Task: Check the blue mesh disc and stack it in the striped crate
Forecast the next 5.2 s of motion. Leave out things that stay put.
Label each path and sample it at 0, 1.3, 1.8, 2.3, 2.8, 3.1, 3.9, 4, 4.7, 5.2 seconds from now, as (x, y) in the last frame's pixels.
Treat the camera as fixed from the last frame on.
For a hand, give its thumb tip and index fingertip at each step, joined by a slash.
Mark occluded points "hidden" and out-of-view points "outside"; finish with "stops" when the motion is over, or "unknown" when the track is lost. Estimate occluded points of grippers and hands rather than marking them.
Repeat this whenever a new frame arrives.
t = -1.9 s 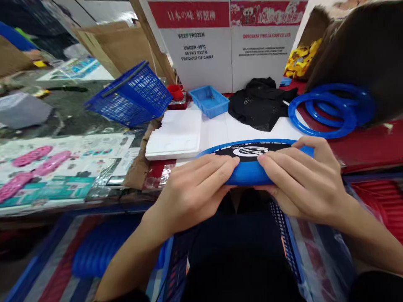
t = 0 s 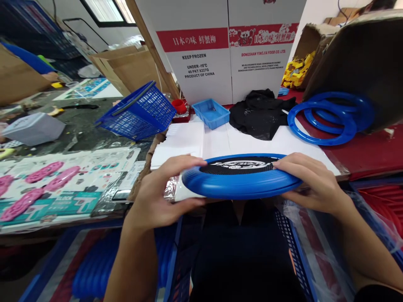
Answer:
blue disc with black mesh: (242, 174) (244, 170) (245, 171) (245, 178) (247, 179) (252, 181) (259, 187) (259, 186) (253, 170) (233, 173)
left hand: (206, 199)/(202, 160) (225, 194)/(230, 168) (205, 185)/(205, 151) (243, 204)/(251, 177) (242, 201)/(253, 181) (204, 193)/(206, 162) (247, 214)/(259, 188) (247, 211)/(258, 187) (233, 187)/(240, 162) (204, 191)/(204, 169)
right hand: (278, 187)/(270, 167) (264, 191)/(256, 166) (282, 185)/(277, 163) (267, 198)/(263, 179) (257, 205)/(252, 183) (289, 193)/(281, 169) (275, 214)/(272, 189) (274, 211)/(271, 190) (284, 179)/(280, 159) (268, 190)/(263, 161)

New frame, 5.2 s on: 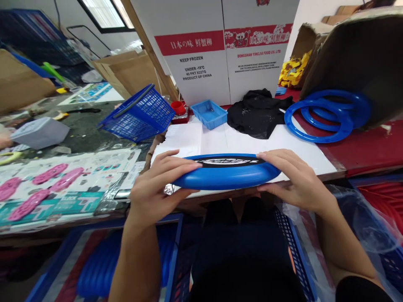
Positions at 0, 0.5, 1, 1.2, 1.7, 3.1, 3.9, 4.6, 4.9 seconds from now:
blue disc with black mesh: (225, 170) (215, 170) (228, 162) (236, 142) (243, 164) (253, 187) (251, 193) (246, 206) (251, 204)
left hand: (198, 188)/(197, 167) (175, 184)/(171, 165) (192, 185)/(177, 156) (194, 159)/(174, 127) (216, 139)/(212, 150) (244, 200)/(234, 185) (256, 202)/(243, 193) (246, 224)/(236, 204) (257, 219)/(244, 203)
right hand: (259, 187)/(253, 158) (255, 180)/(248, 158) (271, 168)/(271, 146) (292, 146)/(291, 130) (274, 141)/(274, 146) (281, 178)/(276, 170) (272, 176)/(263, 183) (275, 194)/(260, 191) (281, 186)/(265, 188)

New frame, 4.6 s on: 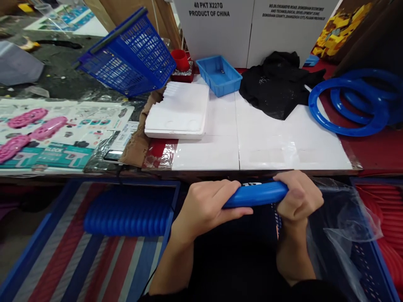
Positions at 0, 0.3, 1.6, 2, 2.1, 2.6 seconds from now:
left hand: (253, 213)/(243, 189) (266, 209)/(252, 189) (238, 202)/(241, 181) (216, 196)/(217, 181) (223, 200)/(226, 186) (231, 212)/(230, 178)
right hand: (295, 188)/(272, 180) (300, 179)/(277, 177) (259, 197)/(259, 182) (311, 197)/(299, 181) (301, 202)/(296, 179) (287, 207)/(293, 192)

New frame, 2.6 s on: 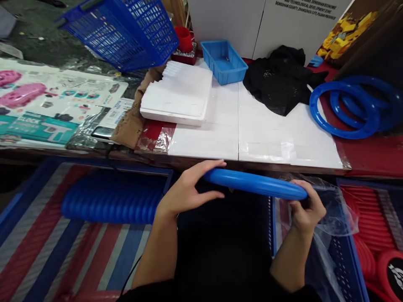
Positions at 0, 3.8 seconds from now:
blue disc with black mesh: (254, 184) (50, 245)
left hand: (229, 199)/(231, 165) (20, 268)/(10, 276)

